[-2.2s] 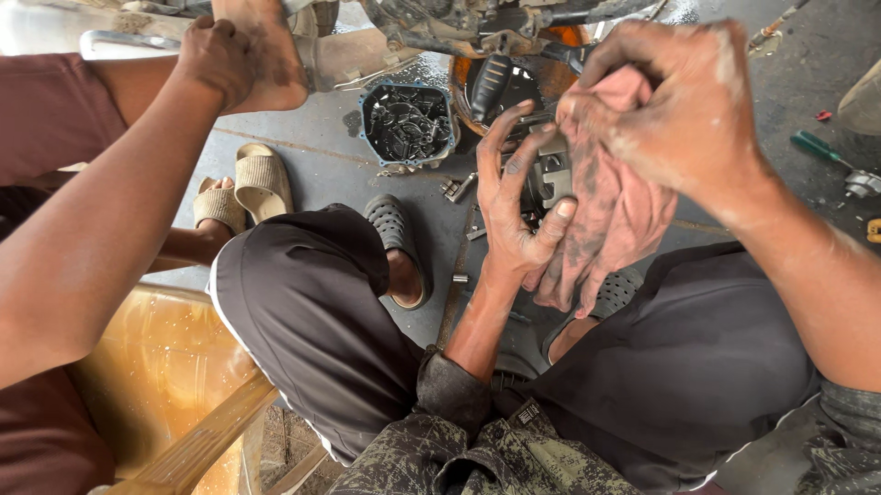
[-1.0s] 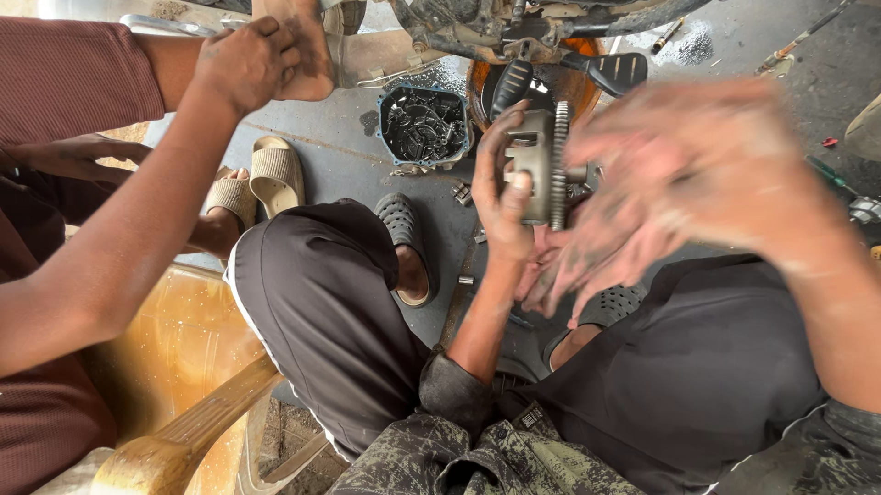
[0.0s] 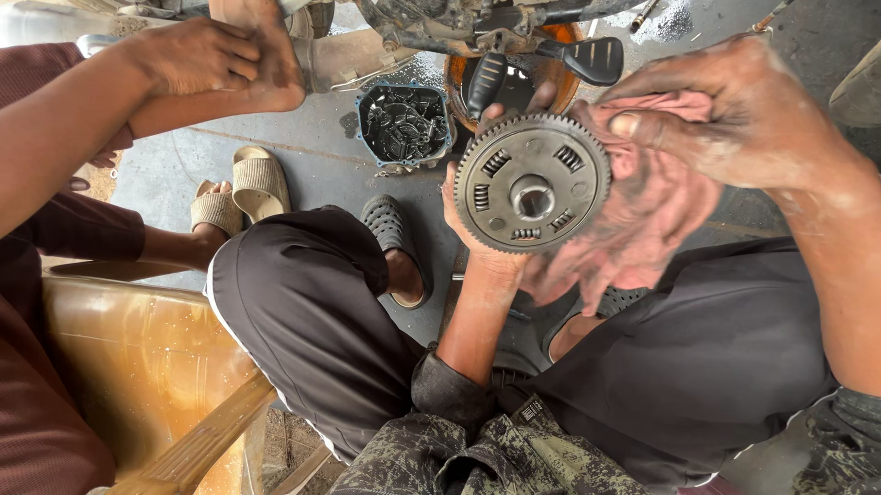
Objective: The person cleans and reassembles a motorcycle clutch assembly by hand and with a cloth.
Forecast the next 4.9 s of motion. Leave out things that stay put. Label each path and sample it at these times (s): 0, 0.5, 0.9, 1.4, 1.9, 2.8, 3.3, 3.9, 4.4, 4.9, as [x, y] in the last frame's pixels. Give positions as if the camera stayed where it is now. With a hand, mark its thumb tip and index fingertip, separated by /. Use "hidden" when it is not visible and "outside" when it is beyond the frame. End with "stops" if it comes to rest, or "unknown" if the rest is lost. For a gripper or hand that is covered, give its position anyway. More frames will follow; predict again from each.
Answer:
metal clutch basket with gear: [531, 183] [533, 174] [537, 173] [539, 174] [530, 172] [533, 170] [527, 140] [514, 149] [520, 146] [522, 152]
pink cloth rag: [647, 199] [610, 166] [607, 167] [606, 164] [585, 162] [590, 195] [537, 171] [577, 211] [626, 164] [611, 162]
left hand: [445, 164]/[502, 112] [475, 178]/[504, 114] [484, 181]/[511, 116] [501, 179]/[523, 112] [490, 174]/[513, 110] [481, 155]/[514, 103] [459, 151]/[487, 105] [443, 160]/[478, 120] [449, 157]/[486, 122] [452, 157]/[493, 121]
right hand: [620, 126]/[605, 103] [577, 121]/[569, 99] [578, 109]/[564, 92] [571, 110]/[562, 99] [572, 151]/[562, 154] [547, 164]/[535, 145] [525, 235]/[503, 210] [570, 147]/[573, 138] [688, 35]/[684, 42] [594, 197]/[584, 65]

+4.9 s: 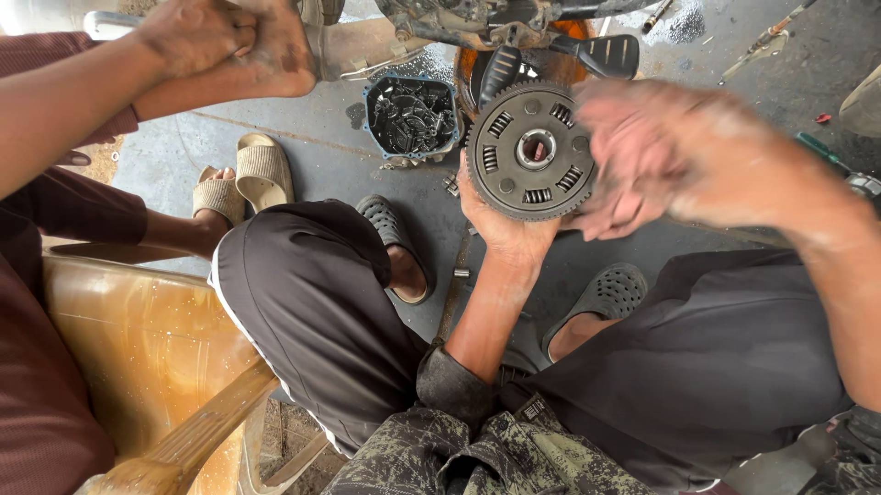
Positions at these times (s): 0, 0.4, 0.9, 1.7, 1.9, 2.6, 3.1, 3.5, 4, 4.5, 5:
metal clutch basket with gear: [533, 151] [534, 169] [536, 157] [534, 158] [513, 150] [502, 177] [509, 181] [523, 190] [529, 205] [532, 166] [520, 149]
pink cloth rag: [626, 165] [594, 138] [588, 119] [591, 125] [580, 130] [555, 155] [533, 143] [489, 122] [481, 133] [571, 202] [568, 174]
left hand: [461, 153]/[504, 119] [469, 156]/[508, 105] [474, 157]/[497, 98] [465, 152]/[497, 100] [451, 148]/[486, 104] [476, 156]/[509, 110] [462, 174]/[499, 126] [489, 204]/[464, 139] [463, 194]/[491, 148] [497, 160]/[534, 131] [507, 165]/[497, 113]
right hand: [607, 200]/[604, 64] [597, 176]/[605, 71] [610, 147]/[589, 112] [602, 151]/[604, 61] [609, 208]/[585, 81] [575, 257]/[524, 152] [536, 219]/[521, 124] [554, 154]/[521, 104] [540, 162]/[515, 149] [590, 251]/[591, 251] [557, 174]/[557, 89]

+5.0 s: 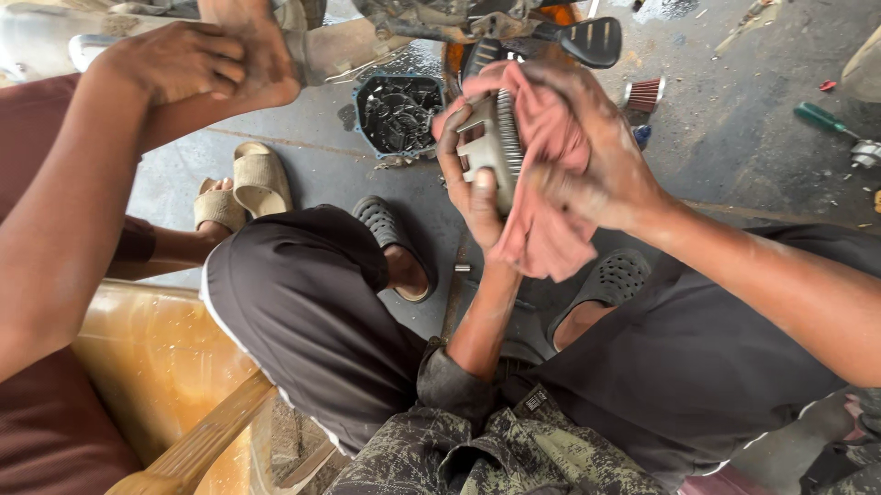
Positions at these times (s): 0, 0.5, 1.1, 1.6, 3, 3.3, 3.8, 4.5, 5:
metal clutch basket with gear: [496, 148] [512, 150] [509, 172] [506, 187] [518, 162] [524, 179] [505, 177] [540, 163] [514, 156]
pink cloth rag: [544, 172] [553, 180] [528, 130] [497, 131] [673, 78] [684, 100] [542, 112] [682, 78] [601, 168]
left hand: [482, 166]/[471, 113] [504, 171]/[497, 115] [490, 143]/[539, 97] [480, 197]/[481, 152] [447, 162]/[488, 120] [437, 177]/[488, 116] [441, 162]/[476, 108] [462, 157]/[500, 101] [438, 159]/[471, 98]
right hand: [530, 173]/[527, 85] [557, 141]/[546, 93] [519, 233]/[491, 200] [547, 167]/[533, 106] [678, 49]/[636, 28] [685, 51]/outside [613, 204]/[604, 69] [739, 41]/[732, 21] [587, 167]/[586, 131]

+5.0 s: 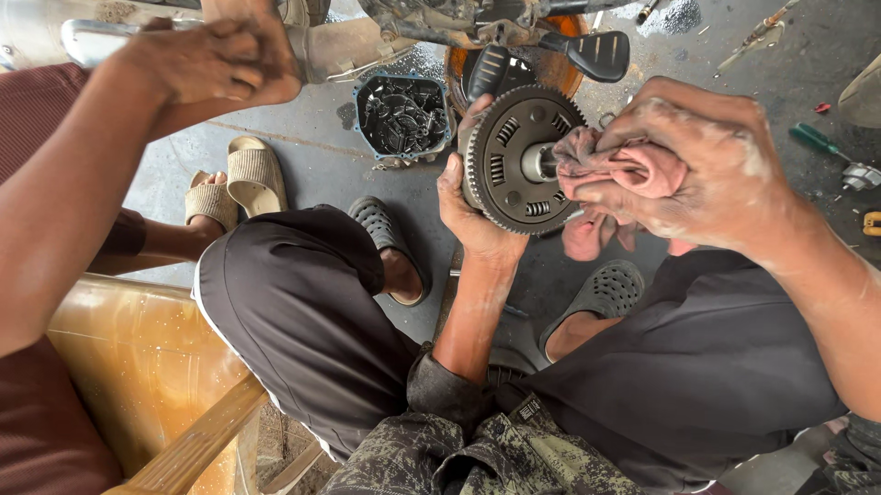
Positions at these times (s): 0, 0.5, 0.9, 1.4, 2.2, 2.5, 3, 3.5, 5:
metal clutch basket with gear: [526, 159] [532, 160] [520, 161] [521, 164] [525, 167] [527, 166] [523, 169] [539, 166] [579, 134]
pink cloth rag: [617, 176] [613, 186] [606, 190] [597, 199] [613, 224] [604, 206] [608, 211] [609, 213] [609, 220]
left hand: [450, 158]/[486, 99] [462, 161]/[493, 102] [461, 168]/[482, 102] [483, 180]/[489, 112] [499, 198]/[492, 123] [504, 196]/[499, 124] [492, 200]/[487, 126] [538, 206]/[509, 129] [564, 161]/[561, 136]
right hand: [602, 175]/[604, 138] [591, 193]/[574, 163] [589, 196]/[576, 161] [582, 179]/[585, 155] [588, 180]/[581, 171] [626, 169]/[602, 155] [603, 180]/[591, 165] [595, 190]/[585, 160] [601, 175]/[590, 100]

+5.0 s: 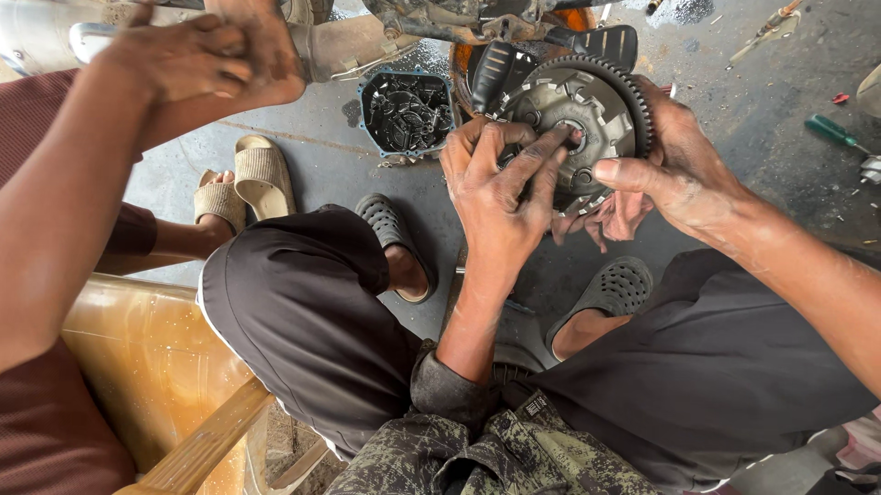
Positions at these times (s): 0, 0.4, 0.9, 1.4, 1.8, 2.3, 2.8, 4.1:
metal clutch basket with gear: [578, 131] [576, 136] [572, 137] [573, 140] [566, 145] [568, 155] [571, 157] [575, 161]
pink cloth rag: [610, 217] [606, 223] [610, 223] [604, 227] [610, 224] [597, 228] [565, 162] [574, 170]
left hand: [563, 158]/[559, 134] [562, 156]/[553, 146] [559, 157]/[545, 145] [562, 154]/[552, 148] [552, 160]/[547, 160] [556, 164]/[541, 164] [559, 165]/[548, 169] [470, 155]/[555, 126]
right hand: [600, 172]/[590, 96] [591, 184]/[584, 107] [595, 171]/[579, 106] [602, 169]/[577, 110] [603, 162]/[573, 117] [583, 205]/[585, 66] [585, 170]/[568, 85] [615, 133]/[574, 93]

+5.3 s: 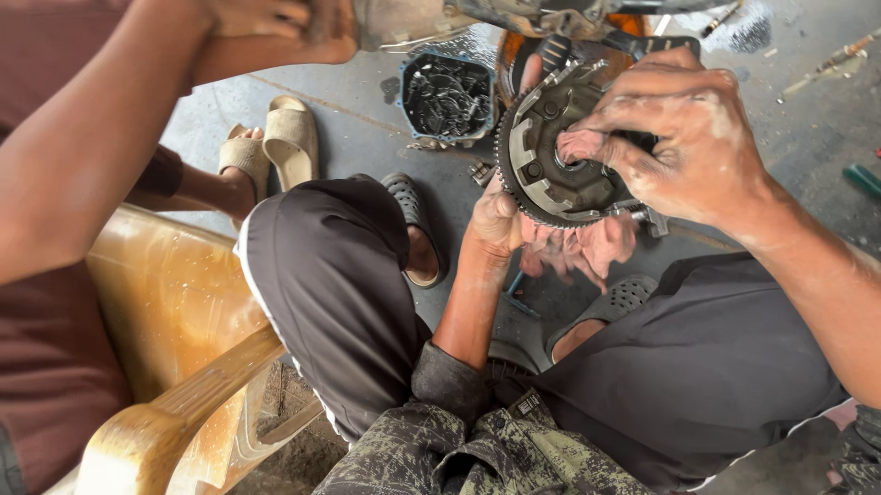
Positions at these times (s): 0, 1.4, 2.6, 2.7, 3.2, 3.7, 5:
metal clutch basket with gear: [557, 148] [538, 144] [535, 155] [542, 157] [561, 168] [582, 182] [560, 164]
pink cloth rag: [581, 227] [579, 214] [741, 168] [754, 156] [609, 225] [601, 240] [577, 252]
left hand: [497, 200]/[544, 149] [471, 194]/[524, 128] [466, 203]/[521, 131] [467, 201]/[519, 136] [508, 213]/[553, 114] [539, 221]/[588, 100] [516, 191]/[561, 96]
right hand: [600, 148]/[587, 132] [608, 235]/[614, 102] [820, 148]/[817, 77] [828, 152]/[836, 74] [608, 242]/[583, 184] [608, 233]/[601, 221] [621, 247]/[579, 219]

